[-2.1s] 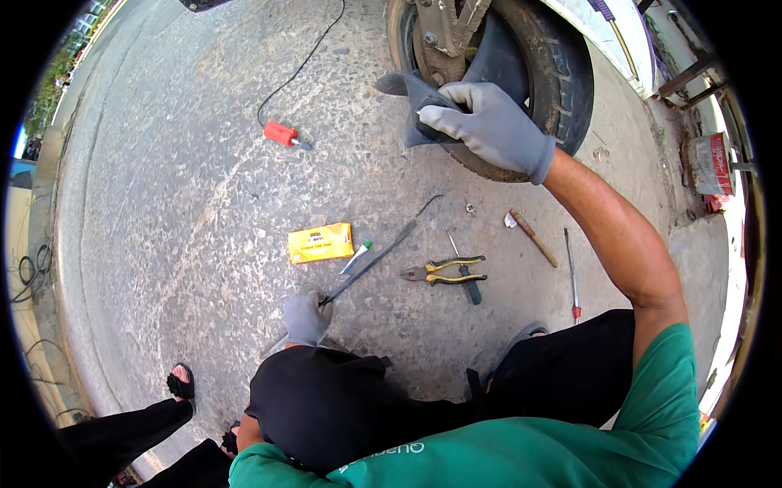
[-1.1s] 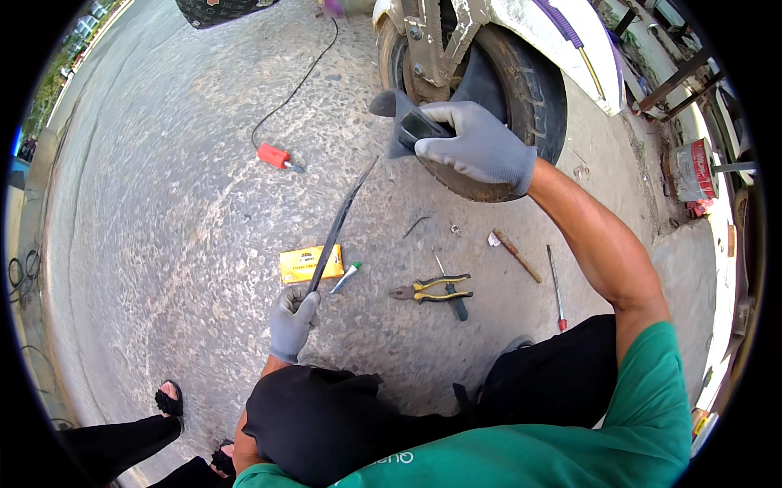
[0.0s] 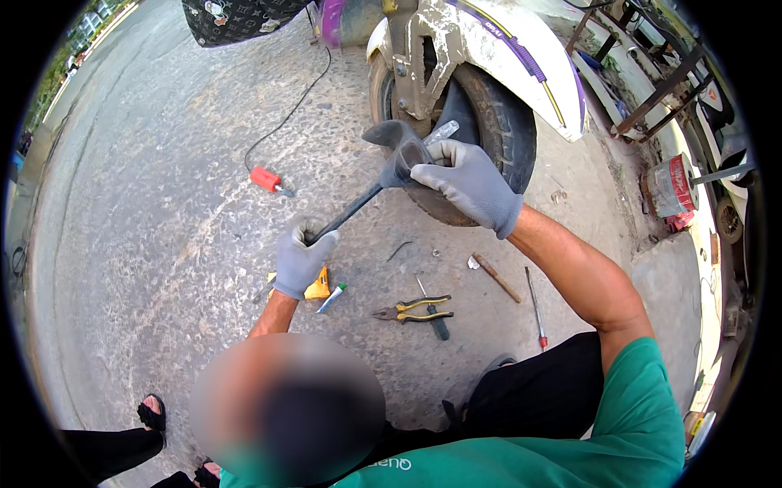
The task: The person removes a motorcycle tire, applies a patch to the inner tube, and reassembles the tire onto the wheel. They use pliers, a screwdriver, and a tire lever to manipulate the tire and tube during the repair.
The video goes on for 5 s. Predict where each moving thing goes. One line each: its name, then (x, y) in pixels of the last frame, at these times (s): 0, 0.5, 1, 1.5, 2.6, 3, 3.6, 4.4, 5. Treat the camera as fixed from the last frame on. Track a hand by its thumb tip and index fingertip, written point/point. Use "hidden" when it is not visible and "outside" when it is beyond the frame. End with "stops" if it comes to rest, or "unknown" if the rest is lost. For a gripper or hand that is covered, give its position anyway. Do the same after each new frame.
long metal tire lever: (367, 196) (369, 187) (361, 181) (356, 172) (366, 169) (363, 168) (359, 171) (364, 165) (361, 172)
screwdriver with dark green handle: (433, 312) (433, 312) (433, 312) (433, 312) (433, 312) (424, 303) (436, 353) (347, 205) (353, 129)
yellow and black pliers: (408, 311) (408, 311) (408, 311) (408, 311) (408, 311) (408, 311) (408, 339) stops
left hand: (332, 234)/(322, 234) (339, 222)/(330, 222) (325, 219)/(317, 215) (320, 204)/(312, 199) (391, 310)/(402, 296) (447, 344)/(442, 329) (418, 387)/(414, 380) (369, 255)/(383, 195) (368, 114)/(361, 95)
right hand: (415, 172)/(418, 169) (416, 161)/(416, 163) (410, 161)/(411, 163) (416, 152)/(415, 158) (408, 155)/(409, 157) (407, 158)/(404, 152) (414, 162)/(413, 157) stops

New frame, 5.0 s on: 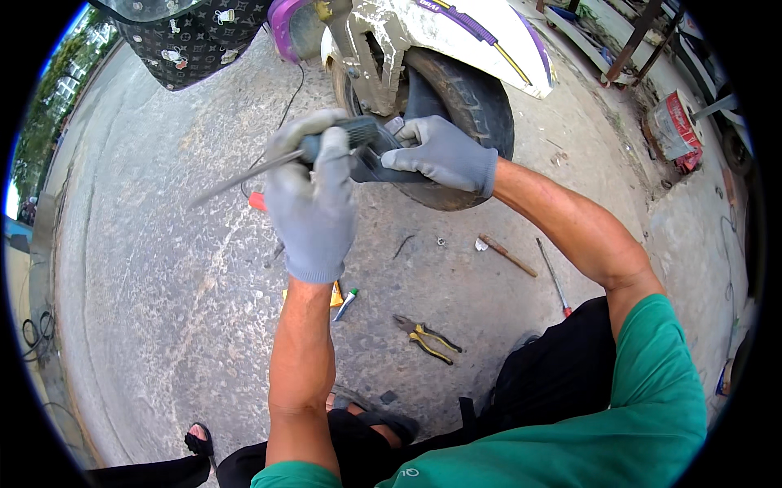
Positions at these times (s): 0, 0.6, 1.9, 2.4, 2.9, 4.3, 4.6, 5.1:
long metal tire lever: (337, 183) (336, 189) (288, 242) (335, 191) (336, 194) hidden (330, 199) (273, 267)
screwdriver with dark green handle: (312, 146) (222, 173) (305, 180) (307, 178) (308, 183) (283, 225) (250, 215) (318, 188)
left hand: (310, 134)/(302, 116) (272, 133)/(266, 101) (312, 168)/(313, 161) (316, 168)/(315, 161) (314, 173)/(313, 165) (322, 181)/(312, 146) (292, 179)/(290, 140) (331, 176)/(328, 152)
right hand: (385, 163)/(386, 162) (385, 166)/(384, 162) (378, 171)/(377, 166) (377, 156)/(381, 156) (386, 178)/(391, 166) (378, 174)/(385, 171) (376, 172)/(386, 171) (371, 174)/(380, 171)

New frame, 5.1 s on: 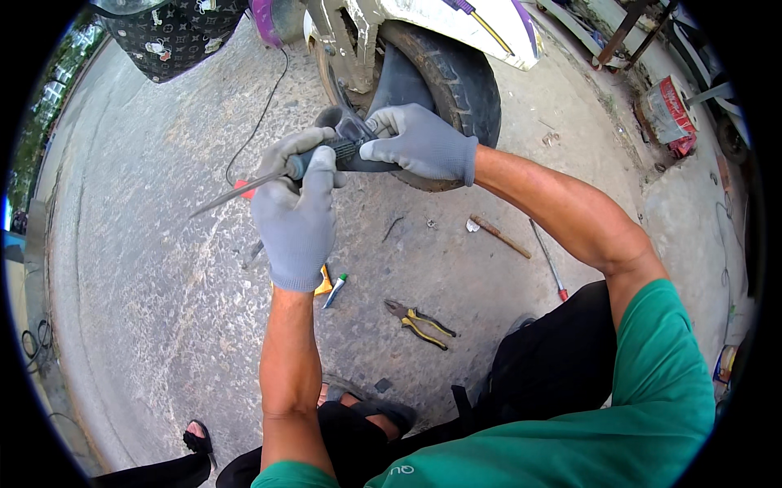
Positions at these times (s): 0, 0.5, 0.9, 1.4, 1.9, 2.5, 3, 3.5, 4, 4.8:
long metal tire lever: (255, 250) (307, 177) (249, 248) (308, 178) (266, 225) (263, 220) (299, 181) (257, 237) (302, 186) (262, 221)
black rubber inner tube: (354, 129) (346, 133) (348, 133) (346, 132) (344, 133) (339, 132) (345, 135) (346, 132) (349, 137) (335, 133)
screwdriver with dark green handle: (299, 165) (236, 179) (294, 164) (236, 152) (287, 159) (275, 155) (222, 190) (292, 157) (208, 194) (279, 152)
left hand: (310, 150)/(307, 125) (285, 136)/(272, 109) (305, 151)/(284, 118) (272, 128)/(270, 110) (299, 149)/(294, 143) (289, 141)/(281, 137) (258, 143)/(251, 117) (293, 135)/(290, 121) (239, 148)/(227, 119) (293, 138)/(286, 138)
right hand: (355, 149)/(365, 146) (360, 147)/(362, 142) (356, 151)/(356, 147) (364, 148)/(357, 140) (356, 143)/(349, 135) (347, 142)/(347, 142) (353, 150)/(345, 144) (350, 150)/(346, 146) (358, 146)/(353, 141) (346, 140)/(342, 142)

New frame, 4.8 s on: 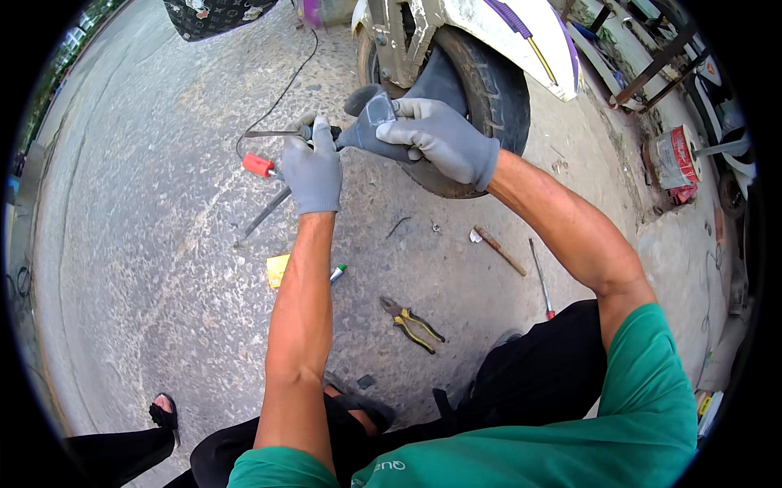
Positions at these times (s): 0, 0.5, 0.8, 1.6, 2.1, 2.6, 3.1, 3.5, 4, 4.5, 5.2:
long metal tire lever: (281, 198) (279, 185) (275, 193) (276, 206) (339, 158) (353, 167) (346, 169) (328, 187) (260, 229) (252, 230) hidden
black rubber inner tube: (370, 124) (367, 121) (371, 124) (384, 119) (380, 132) (383, 133) (394, 136) (378, 134) (373, 126) (373, 126) (391, 153)
screwdriver with dark green handle: (305, 133) (303, 127) (297, 131) (323, 124) (282, 123) (402, 287) (412, 272) stops
scooter wheel with black tire: (457, 93) (457, 93) (457, 93) (457, 93) (457, 93) (457, 93) (457, 93) (457, 93) (457, 93) (457, 93) (456, 114)
left hand: (321, 122)/(313, 121) (320, 116)/(310, 116) (307, 119)/(304, 115) (346, 108)/(348, 101) (316, 105)/(324, 94) (401, 298)/(398, 288) (333, 197)/(316, 189) (320, 207)/(310, 210) (249, 248)/(243, 245) (265, 210)/(262, 212) (372, 173)/(361, 171)
right hand: (381, 133)/(375, 134) (380, 121)/(375, 124) (378, 129)/(371, 129) (380, 138)/(375, 135) (382, 142)/(377, 138) (382, 149)/(381, 146) (393, 157)/(389, 150) (387, 161)/(386, 152) (371, 192)/(369, 144) (388, 207)/(375, 169) (531, 121)/(529, 149)

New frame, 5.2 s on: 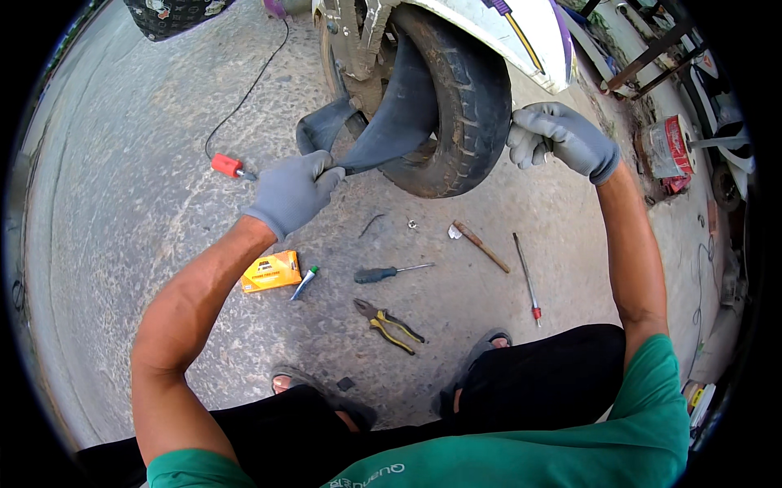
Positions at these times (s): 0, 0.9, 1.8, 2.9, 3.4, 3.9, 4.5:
black rubber inner tube: (354, 152) (330, 121) (321, 132) (326, 119) (332, 120) (352, 108) (354, 108)
left hand: (338, 173)/(327, 171) (395, 130)/(385, 101) (452, 169)/(423, 109) (451, 195)/(449, 160) (420, 192)/(418, 163) (425, 197)/(422, 176) (371, 193)/(382, 159)
right hand: (515, 113)/(513, 144) (505, 81)/(476, 75) (486, 147)/(470, 118) (461, 174)/(490, 115) (438, 257)/(445, 235) (445, 179)/(455, 168) (422, 193)/(443, 175)

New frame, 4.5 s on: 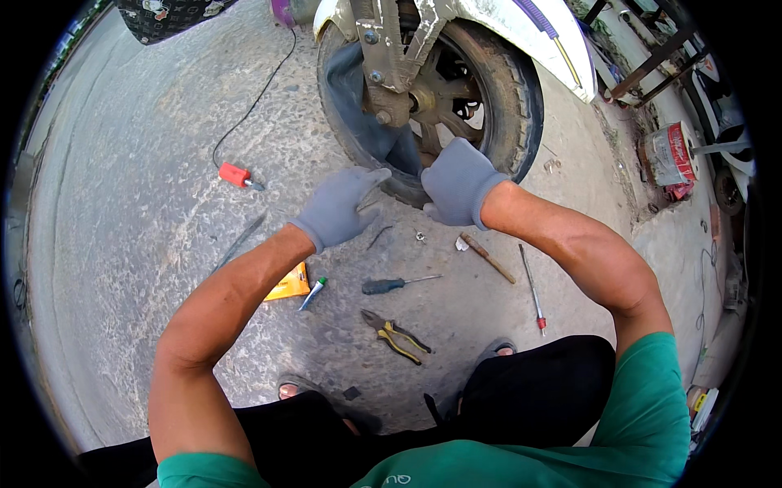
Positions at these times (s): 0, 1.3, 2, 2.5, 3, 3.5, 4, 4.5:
black rubber inner tube: (364, 122) (380, 134) (363, 135) (376, 134) (374, 120) (359, 109) (364, 113) (366, 113)
left hand: (380, 206)/(390, 173) (434, 192)/(445, 149) (358, 136)/(338, 156) (398, 184)/(383, 177) (389, 172)/(397, 146) (390, 186)/(386, 168) (395, 192)/(390, 172) (404, 186)/(405, 162)
right hand: (430, 207)/(450, 189) (431, 187)/(445, 176) (430, 192)/(443, 185) (430, 195)/(446, 187) (432, 194)/(449, 188) (437, 190)/(451, 184) (433, 185)/(441, 172) (421, 181)/(430, 172)

